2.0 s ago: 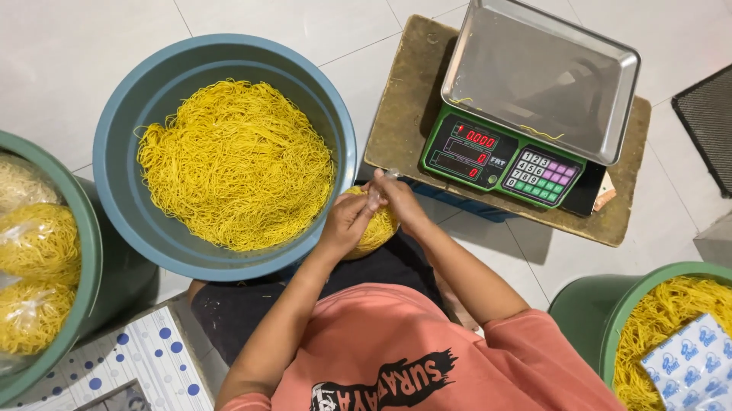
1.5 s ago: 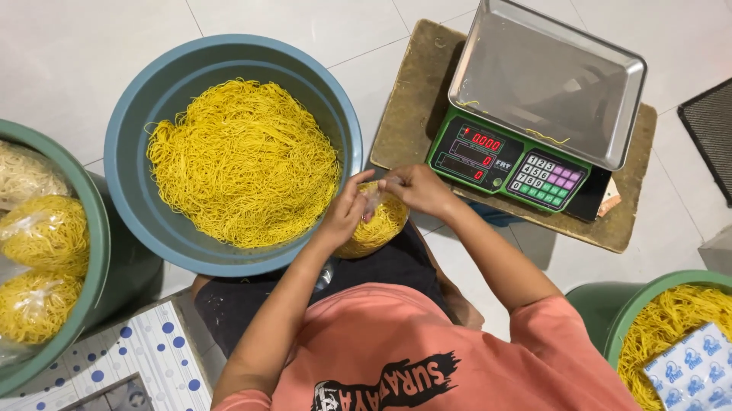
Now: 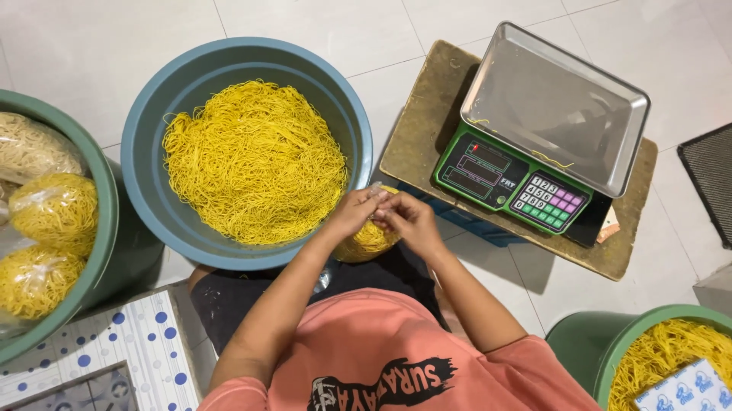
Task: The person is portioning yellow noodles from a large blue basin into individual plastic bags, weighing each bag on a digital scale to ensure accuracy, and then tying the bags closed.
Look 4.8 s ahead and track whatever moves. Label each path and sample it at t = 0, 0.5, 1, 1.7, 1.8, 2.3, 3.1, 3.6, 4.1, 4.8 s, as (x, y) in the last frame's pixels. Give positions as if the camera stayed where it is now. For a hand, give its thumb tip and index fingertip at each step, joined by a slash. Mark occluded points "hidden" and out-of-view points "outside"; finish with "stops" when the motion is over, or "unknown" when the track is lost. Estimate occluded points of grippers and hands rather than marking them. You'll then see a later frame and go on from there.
left hand: (383, 195)/(388, 202) (385, 220)/(377, 213) (380, 223)/(367, 223) (374, 230)/(365, 231) (374, 227)/(364, 230) (364, 217)/(354, 225) (372, 219)/(366, 223) (374, 224)/(362, 222) (372, 217)/(368, 224) (367, 218)/(354, 221)
right hand: (380, 211)/(380, 208) (388, 206)/(390, 208) (377, 211)/(379, 211) (363, 207)/(361, 209) (360, 206)/(357, 208) (364, 239)/(372, 204) (373, 228)/(375, 227) (370, 244)/(378, 237) (364, 235)/(376, 217) (386, 237)/(394, 244)

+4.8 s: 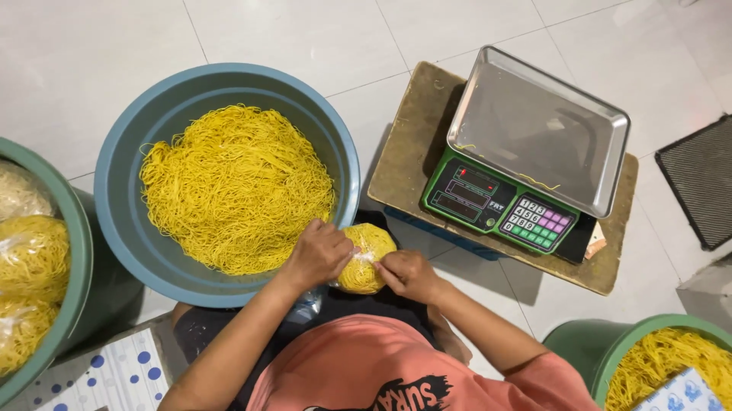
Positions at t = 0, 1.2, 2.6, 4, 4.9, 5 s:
bag of yellow noodles: (363, 258) (316, 259) (291, 274) (303, 275) (304, 282) (304, 283)
left hand: (355, 245)/(343, 249) (307, 247)/(304, 278) (282, 289)/(275, 307) (300, 286)/(310, 288) (312, 288)/(316, 285) (312, 290)/(311, 297)
right hand: (375, 265)/(384, 271) (316, 233)/(329, 252) (303, 267)/(322, 278) (315, 236)/(329, 256) (290, 302)/(310, 300) (289, 304)/(308, 301)

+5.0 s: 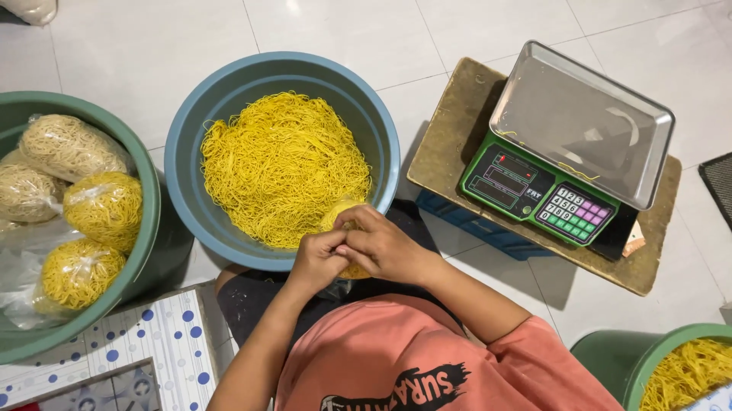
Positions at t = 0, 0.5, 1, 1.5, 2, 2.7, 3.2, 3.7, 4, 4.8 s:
left hand: (353, 249)/(352, 254) (356, 244)/(352, 241) (356, 234)/(355, 235) (361, 241)/(362, 241) (334, 230)/(333, 231) (350, 235)/(346, 233) (343, 225)/(338, 228) (348, 219)/(348, 225) (343, 223)/(341, 230) (341, 231)/(337, 244)
right hand: (338, 251)/(354, 251) (358, 249)/(357, 236) (362, 216)/(359, 220) (348, 222)/(349, 213) (345, 239)/(342, 224) (345, 236)/(340, 225) (348, 228)/(344, 226) (344, 242)/(351, 234) (337, 244)/(345, 235) (352, 246)/(364, 243)

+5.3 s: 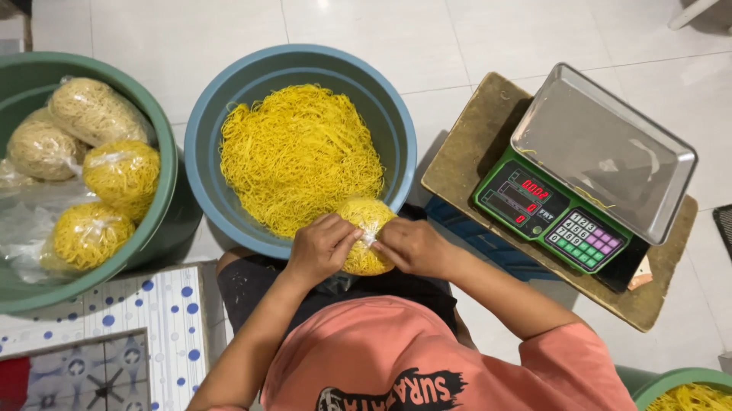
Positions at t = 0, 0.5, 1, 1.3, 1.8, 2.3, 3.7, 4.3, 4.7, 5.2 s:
bag of yellow noodles: (366, 236) (360, 236) (355, 237) (355, 238) (345, 229) (328, 237) (467, 277) (508, 299) (498, 280) (499, 278)
pack of plastic bags: (334, 282) (334, 282) (334, 282) (334, 282) (334, 282) (334, 282) (334, 282) (344, 264) (346, 265) (356, 254)
left hand: (361, 230)/(353, 240) (358, 238)/(349, 240) (349, 236)/(344, 245) (348, 238)/(339, 248) (374, 267)/(330, 203) (371, 276)/(309, 200) (423, 247)/(423, 213) (328, 278)/(336, 258) (336, 265)/(339, 254) (340, 235)/(345, 225)
right hand: (373, 248)/(389, 247) (361, 246)/(388, 248) (363, 240)/(386, 251) (378, 229)/(383, 238) (377, 208)/(358, 192) (367, 224)/(350, 202) (485, 247)/(453, 217) (526, 285)/(502, 271) (495, 290)/(487, 287) (393, 270)/(387, 263)

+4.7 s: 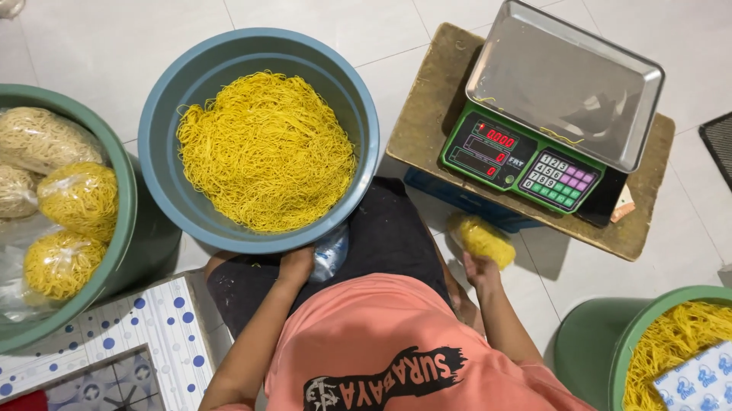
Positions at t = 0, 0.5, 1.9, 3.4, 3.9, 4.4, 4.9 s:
pack of plastic bags: (328, 255) (329, 242) (352, 247) (342, 258) hidden hidden hidden
clear plastic bag: hidden hidden hidden (392, 190) (342, 223) (340, 221) (333, 237)
left hand: (319, 257)/(321, 245) (311, 227)/(314, 215) (342, 253)/(344, 240) (330, 268)/(328, 258) (353, 274)/(345, 261) (369, 267)/(356, 265) (302, 250)/(300, 252)
right hand: (484, 251)/(476, 250) (366, 252)/(359, 245) (358, 284)/(354, 284) (461, 162)/(465, 151) (351, 246)/(351, 225) (341, 245)/(336, 224) (369, 235)/(356, 209)

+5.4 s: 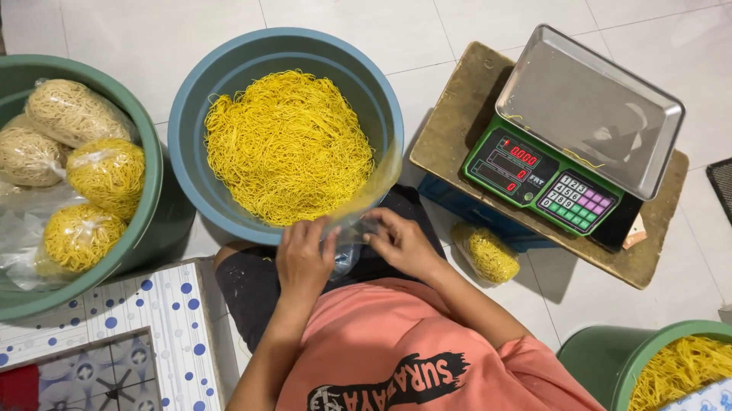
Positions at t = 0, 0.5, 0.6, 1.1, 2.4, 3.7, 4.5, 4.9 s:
clear plastic bag: (364, 205) (339, 216) (332, 209) (314, 195) (327, 167) (267, 180) (135, 272) (135, 273)
left hand: (337, 233)/(325, 217) (296, 213)/(295, 200) (289, 207)/(290, 194) (351, 206)/(358, 190) (369, 215)/(374, 201) (232, 202)/(235, 178) (50, 332)/(65, 316) (51, 327)/(66, 310)
right hand: (369, 239)/(364, 217) (387, 222)/(380, 195) (386, 216)/(384, 188) (343, 219)/(347, 206) (296, 157)/(310, 137) (325, 190)/(309, 168) (263, 187)/(248, 156) (296, 202)/(291, 194)

